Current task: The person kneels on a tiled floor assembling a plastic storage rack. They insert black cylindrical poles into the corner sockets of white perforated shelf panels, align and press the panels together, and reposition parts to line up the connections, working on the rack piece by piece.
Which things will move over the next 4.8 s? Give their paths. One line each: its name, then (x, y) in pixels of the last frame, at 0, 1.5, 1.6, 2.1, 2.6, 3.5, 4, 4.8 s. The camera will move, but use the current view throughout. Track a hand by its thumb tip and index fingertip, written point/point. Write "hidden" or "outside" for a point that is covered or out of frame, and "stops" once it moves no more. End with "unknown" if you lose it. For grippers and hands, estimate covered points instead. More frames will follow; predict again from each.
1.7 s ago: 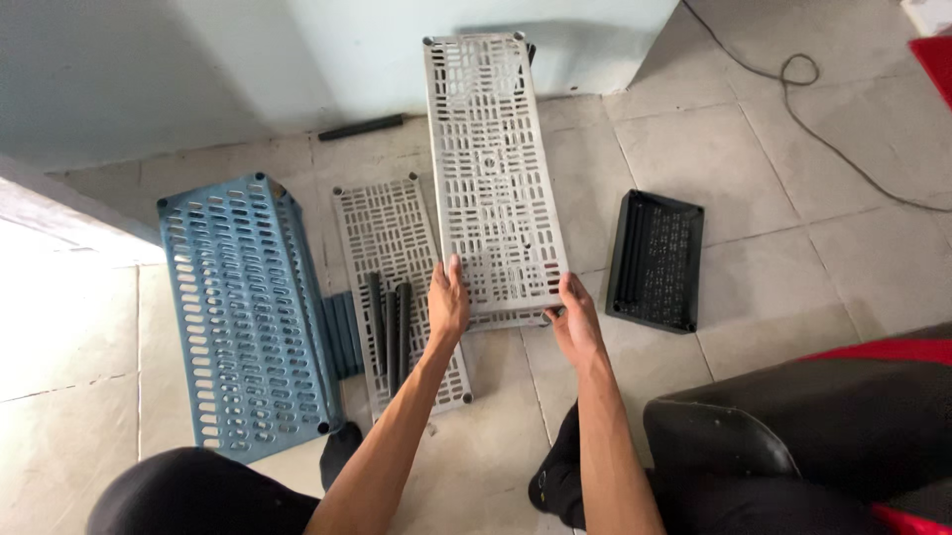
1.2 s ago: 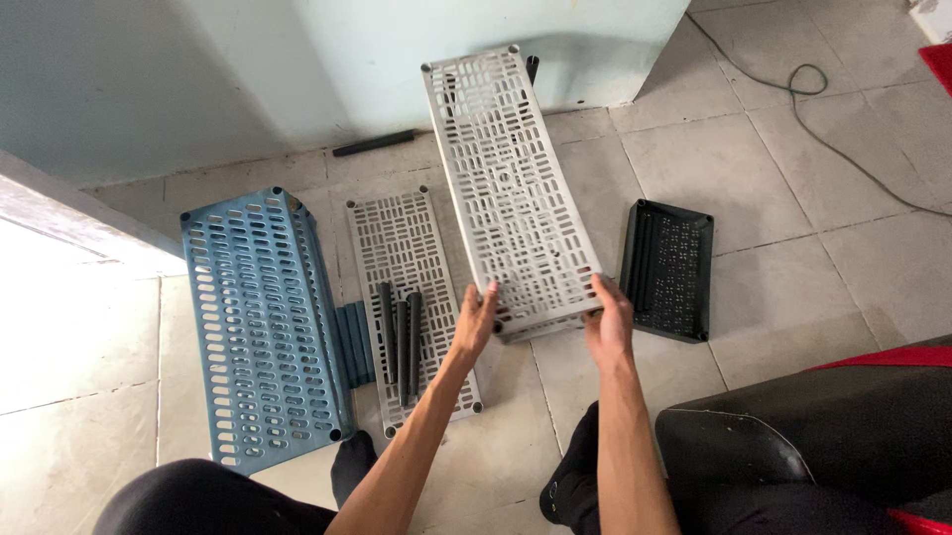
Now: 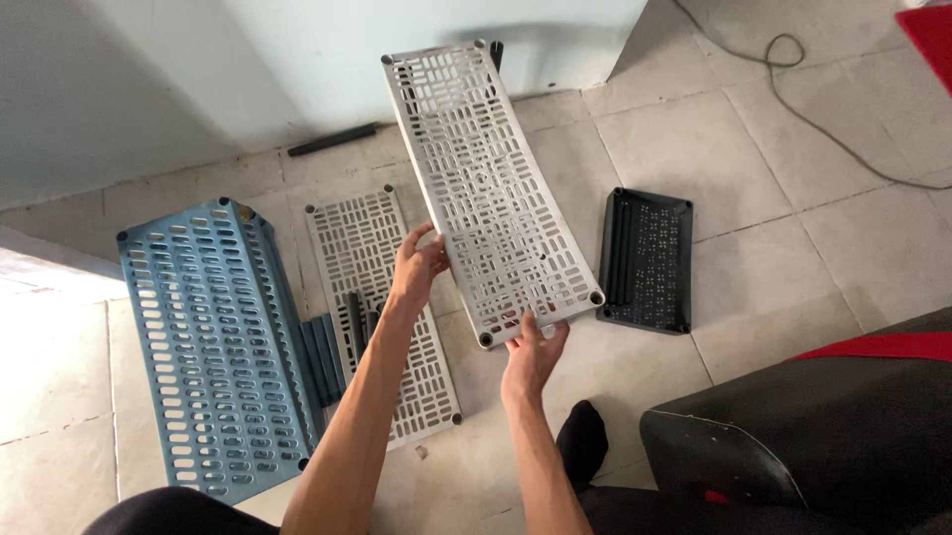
white perforated shelf panel: (486, 180) (502, 175) (501, 177) (491, 181) (507, 184) (519, 167) (523, 175) (512, 186)
left hand: (439, 239)/(437, 225) (457, 246)/(457, 222) (458, 249)/(457, 228) (470, 249)/(463, 230) (467, 248)/(463, 223) (480, 233)/(459, 202) (481, 229)/(463, 202) (473, 238)/(480, 234)
right hand: (527, 317)/(554, 305) (557, 332)/(535, 322) (561, 330)/(538, 322) (563, 331)/(541, 322) (575, 307)/(589, 295) (561, 316)/(575, 304) (559, 312)/(575, 299) (556, 310)/(564, 290)

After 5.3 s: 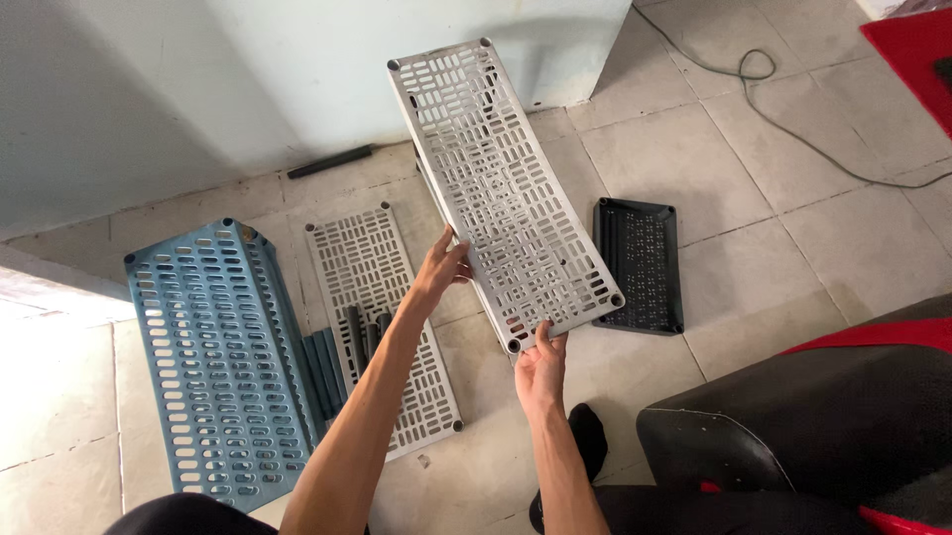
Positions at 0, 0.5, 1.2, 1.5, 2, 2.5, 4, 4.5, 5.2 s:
white perforated shelf panel: (497, 183) (509, 185) (505, 188) (502, 197) (490, 188) (488, 187) (487, 183) (494, 177) (508, 156)
left hand: (463, 245)/(455, 225) (472, 238)/(468, 227) (470, 244)/(472, 246) (469, 246)/(468, 242) (465, 256)/(449, 228) (477, 271)/(451, 227) (421, 251)/(441, 271) (434, 319)/(452, 338) (419, 302)/(439, 324)
right hand: (544, 322)/(550, 301) (545, 323)/(553, 303) (548, 321)/(552, 304) (547, 325)/(552, 303) (549, 322)/(552, 298) (536, 324)/(561, 298) (540, 260)/(539, 254) (551, 256)/(543, 251) (555, 248)/(549, 243)

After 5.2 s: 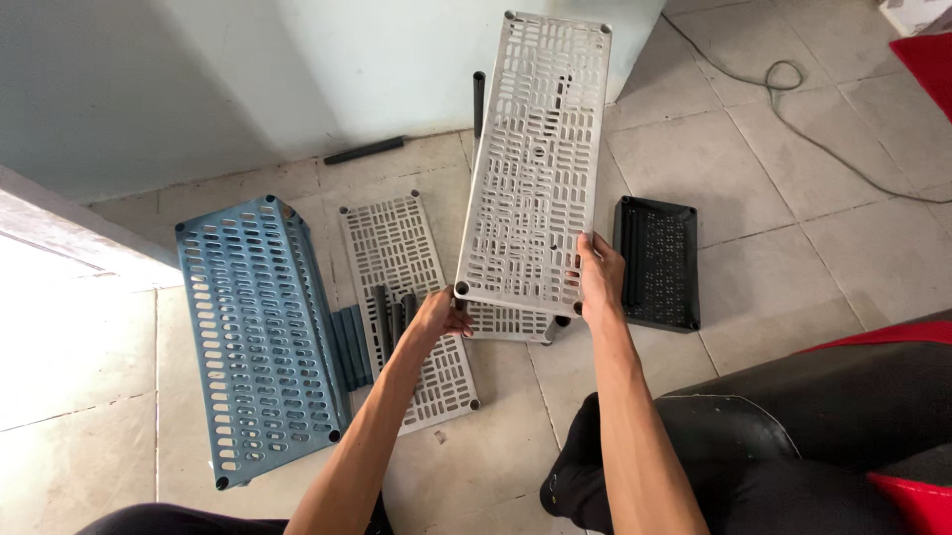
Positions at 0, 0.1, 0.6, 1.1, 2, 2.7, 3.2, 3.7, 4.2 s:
white perforated shelf panel: (538, 152) (539, 154) (536, 148) (442, 152) (401, 232) (414, 235) stops
left hand: (448, 285)/(465, 308) (448, 286)/(464, 307) (404, 270)/(424, 266) (365, 275)/(342, 273) (359, 320)/(317, 311) (386, 314)/(360, 291) (483, 285)/(477, 265) (503, 288)/(497, 271) (504, 305)/(500, 292)
right hand: (582, 235)/(575, 231) (580, 236)/(574, 232) (554, 240)/(549, 233) (466, 253)/(467, 240) (446, 285)/(437, 285) (462, 288)/(459, 293) (535, 234)/(534, 221) (543, 287)/(562, 276) (554, 301)/(548, 303)

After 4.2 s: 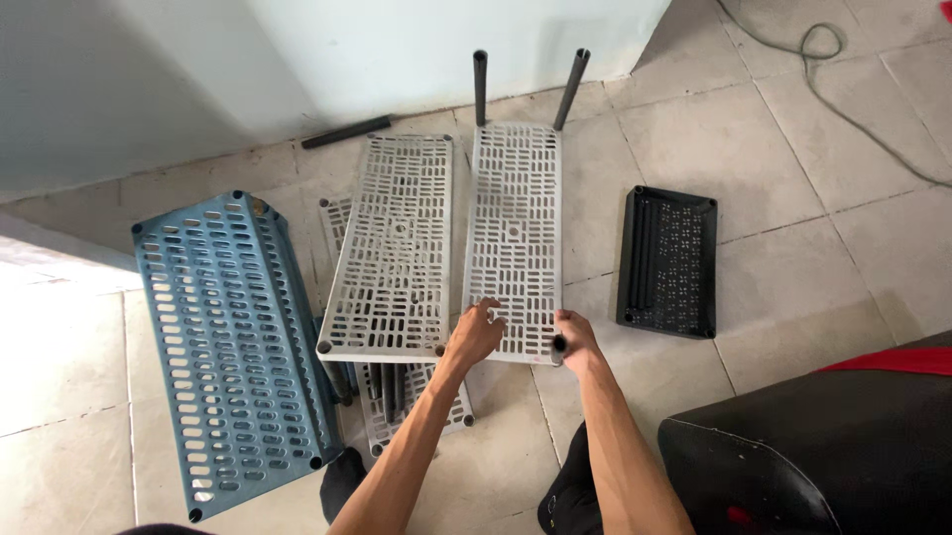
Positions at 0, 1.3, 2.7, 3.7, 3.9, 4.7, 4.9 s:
white perforated shelf panel: (400, 229) (400, 229) (385, 214) (539, 187) (543, 193) (562, 219) (569, 225)
white shelf panel with black poles: (513, 232) (528, 283) (521, 288) stops
left hand: (500, 323)/(496, 305) (450, 318)/(453, 295) (303, 336)/(302, 308) (397, 334)/(390, 294) (399, 337)/(394, 298) (401, 350)/(401, 308) (407, 355)/(408, 313)
right hand: (556, 309)/(550, 310) (512, 365)/(500, 361) (410, 326)/(406, 318) (503, 368)/(509, 342) (504, 374)/(512, 346) (497, 408)/(510, 371) (502, 415)/(515, 374)

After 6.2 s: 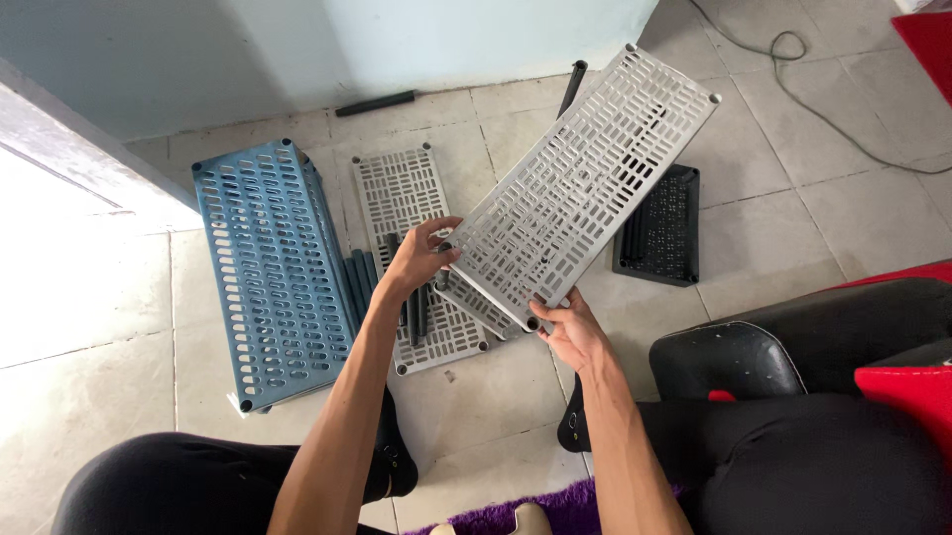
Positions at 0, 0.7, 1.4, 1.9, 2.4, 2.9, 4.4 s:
white perforated shelf panel: (582, 180) (584, 184) (581, 184) (580, 177) (569, 160) (542, 122) (521, 119)
white shelf panel with black poles: (533, 235) (533, 235) (533, 235) (534, 230) (529, 215) (512, 185) (498, 194)
left hand: (460, 253)/(463, 222) (457, 252)/(461, 222) (456, 253)/(460, 221) (463, 248)/(453, 233) (438, 211)/(430, 195) (413, 202)/(385, 164) (395, 180)/(371, 157)
right hand: (534, 307)/(545, 277) (531, 307)/(543, 282) (528, 307)/(541, 275) (528, 299)/(540, 267) (508, 267)/(522, 237) (445, 226)/(472, 202) (535, 156)/(537, 145)

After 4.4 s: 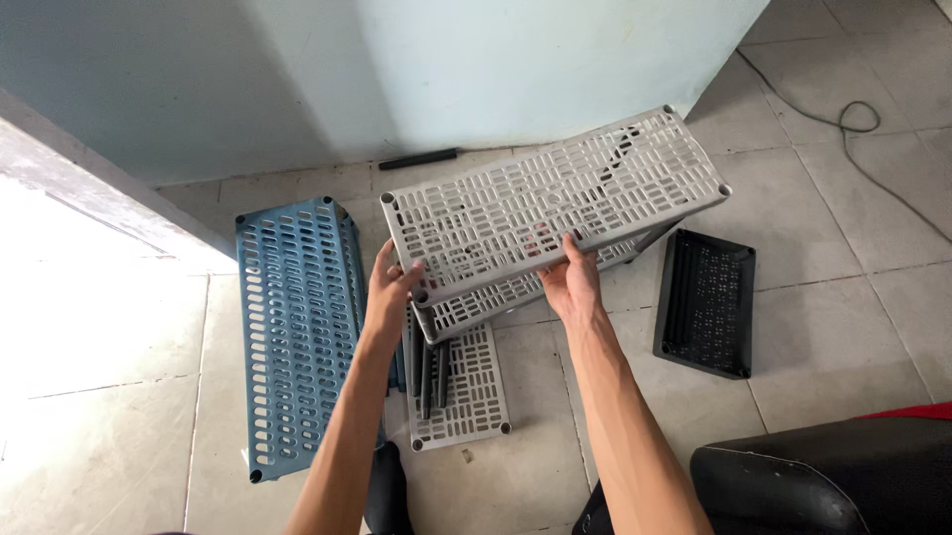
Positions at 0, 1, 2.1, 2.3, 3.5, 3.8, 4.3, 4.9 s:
white perforated shelf panel: (553, 201) (545, 200) (528, 208) (516, 214) (526, 223) (542, 220) (544, 229) (494, 222)
white shelf panel with black poles: (527, 260) (531, 253) (534, 255) (525, 256) (524, 274) (530, 263) (531, 266) (491, 258)
left hand: (419, 263)/(396, 234) (464, 296)/(474, 247) (557, 269)/(582, 216) (558, 264)/(590, 207) (518, 271)/(573, 229) (521, 262)/(577, 226) (499, 268)/(555, 233) (476, 288)/(520, 236)
right hand: (567, 237)/(569, 223) (570, 246)/(582, 244) (659, 200)/(704, 177) (658, 197)/(700, 177) (690, 251)/(685, 249) (696, 289)/(694, 285) (675, 332)/(674, 329) (603, 323)/(602, 320)

